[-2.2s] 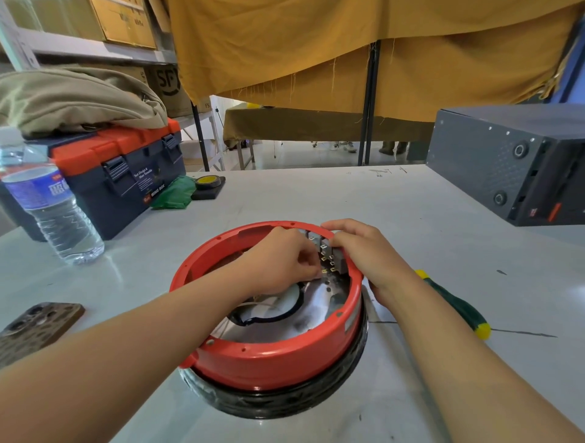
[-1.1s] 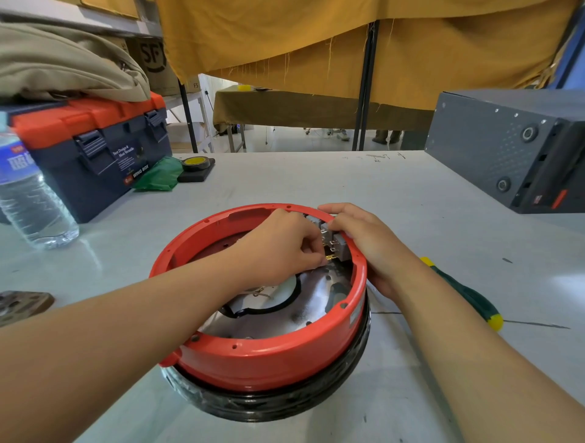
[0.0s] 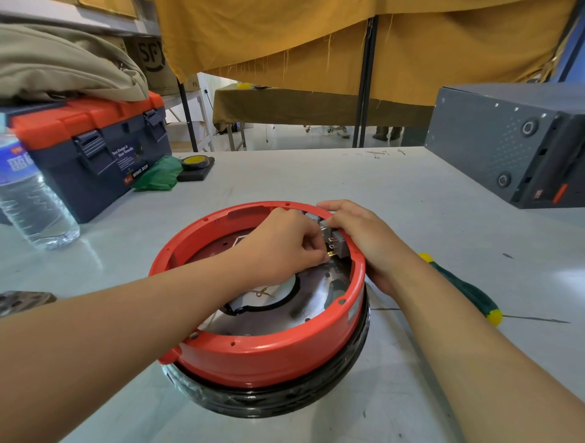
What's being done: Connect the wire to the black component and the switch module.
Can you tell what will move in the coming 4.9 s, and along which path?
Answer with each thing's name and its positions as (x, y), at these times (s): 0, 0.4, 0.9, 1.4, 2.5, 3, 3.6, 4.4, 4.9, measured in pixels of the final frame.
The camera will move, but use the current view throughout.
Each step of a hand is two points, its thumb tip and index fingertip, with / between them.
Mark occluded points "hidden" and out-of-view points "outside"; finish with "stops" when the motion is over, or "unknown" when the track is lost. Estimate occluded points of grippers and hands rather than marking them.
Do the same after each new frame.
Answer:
white wire with brass terminals: (271, 288) (273, 287) (287, 277) (297, 271) (299, 273) (298, 272) (297, 272) (303, 268) (298, 269)
left hand: (325, 251)/(322, 257) (328, 250)/(323, 256) (330, 251)/(326, 255) (314, 239)/(311, 244) (319, 244)/(312, 252) (319, 242)/(313, 251) (320, 241)/(310, 253) (316, 236)/(310, 248) (316, 233)/(313, 244)
right hand: (325, 223)/(309, 208) (325, 223)/(306, 206) (327, 223)/(307, 207) (327, 222)/(307, 205) (327, 220)/(307, 204) (327, 220)/(306, 206) (327, 219)/(317, 211) (328, 218)/(319, 217) (325, 218)/(318, 212)

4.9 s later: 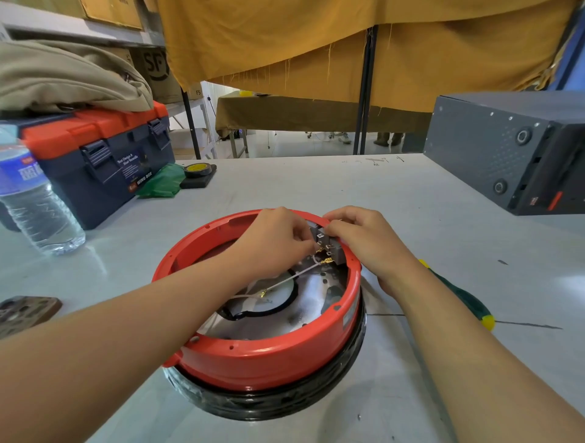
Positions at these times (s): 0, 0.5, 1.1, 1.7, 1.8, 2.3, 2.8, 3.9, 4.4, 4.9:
round red and black appliance housing: (261, 310) (264, 318) (270, 322) (267, 322) (267, 322) (266, 321) (266, 322) (267, 322) (268, 322) (261, 313)
white wire with brass terminals: (297, 275) (307, 274) (317, 281) (318, 283) (318, 283) (319, 283) (318, 282) (318, 283) (318, 271) (314, 273)
left hand: (314, 240)/(312, 250) (299, 242)/(304, 248) (330, 249)/(321, 258) (326, 254)/(314, 263) (324, 255)/(314, 262) (323, 255)/(316, 264) (322, 251)/(321, 261) (315, 253)/(319, 258) (297, 246)/(300, 251) (311, 246)/(312, 250)

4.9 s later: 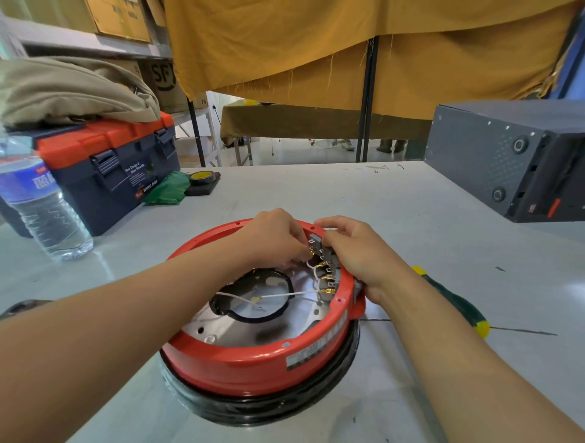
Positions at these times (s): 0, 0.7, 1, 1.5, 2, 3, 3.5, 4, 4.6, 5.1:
white wire with brass terminals: (313, 279) (319, 284) (320, 285) (319, 284) (319, 283) (319, 281) (319, 281) (319, 280) (315, 269) (307, 256)
left hand: (310, 252)/(310, 256) (320, 261)/(311, 267) (320, 261)/(310, 266) (319, 262)/(309, 268) (309, 261)/(316, 263) (306, 263)/(310, 265) (304, 256)/(309, 260) (306, 255)/(309, 258) (283, 242)/(298, 246) (254, 227)/(265, 223)

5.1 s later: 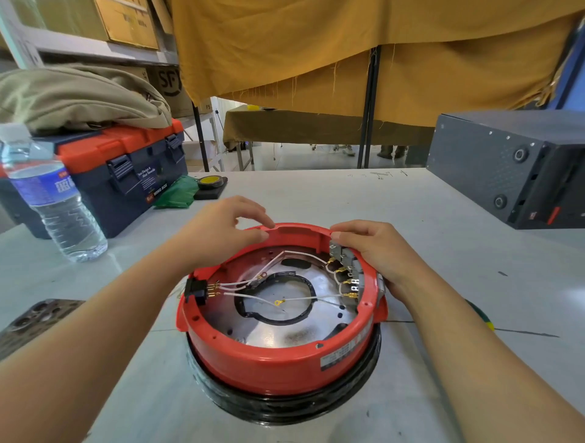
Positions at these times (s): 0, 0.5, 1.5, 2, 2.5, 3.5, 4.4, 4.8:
round red and black appliance housing: (282, 320) (276, 318) (295, 321) (295, 321) (295, 321) (286, 321) (272, 308) (273, 308)
white wire with brass terminals: hidden hidden (184, 263) (161, 262) (152, 255) (200, 240) (252, 260) (253, 258)
left hand: (269, 231)/(279, 227) (220, 247)/(239, 242) (184, 269)/(191, 262) (166, 257)/(172, 248) (159, 245)/(157, 234) (203, 216)/(209, 212) (261, 226)/(265, 223) (257, 226)/(262, 224)

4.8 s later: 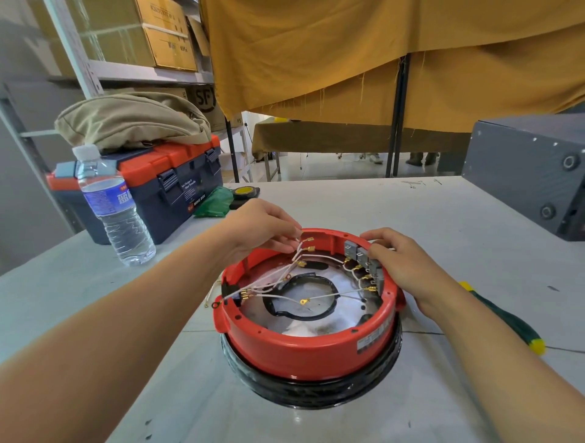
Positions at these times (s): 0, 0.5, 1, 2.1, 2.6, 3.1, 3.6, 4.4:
white wire with brass terminals: (291, 266) (325, 288) (330, 295) (335, 296) (336, 296) (336, 294) (334, 294) (331, 291)
left hand: (294, 235)/(299, 234) (332, 261)/(339, 260) (337, 263)/(340, 261) (341, 265)/(341, 262) (346, 263)/(341, 253) (348, 261)/(342, 255) (356, 266)/(355, 267) (356, 270)/(351, 270)
right hand: (367, 246)/(355, 235) (361, 250)/(356, 245) stops

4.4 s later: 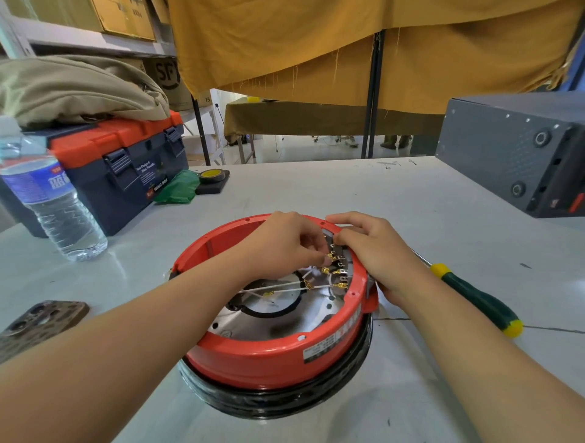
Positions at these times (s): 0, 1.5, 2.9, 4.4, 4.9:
white wire with brass terminals: (303, 280) (310, 282) (313, 280) (319, 280) (312, 279)
left hand: (331, 257)/(326, 257) (329, 254)/(322, 259) (316, 246)/(322, 252) (320, 247)/(331, 251) (336, 259)/(333, 263)
right hand: (336, 234)/(320, 217) (334, 235)/(320, 218) (335, 234)/(326, 229) (333, 235)/(324, 224) (334, 230)/(336, 225)

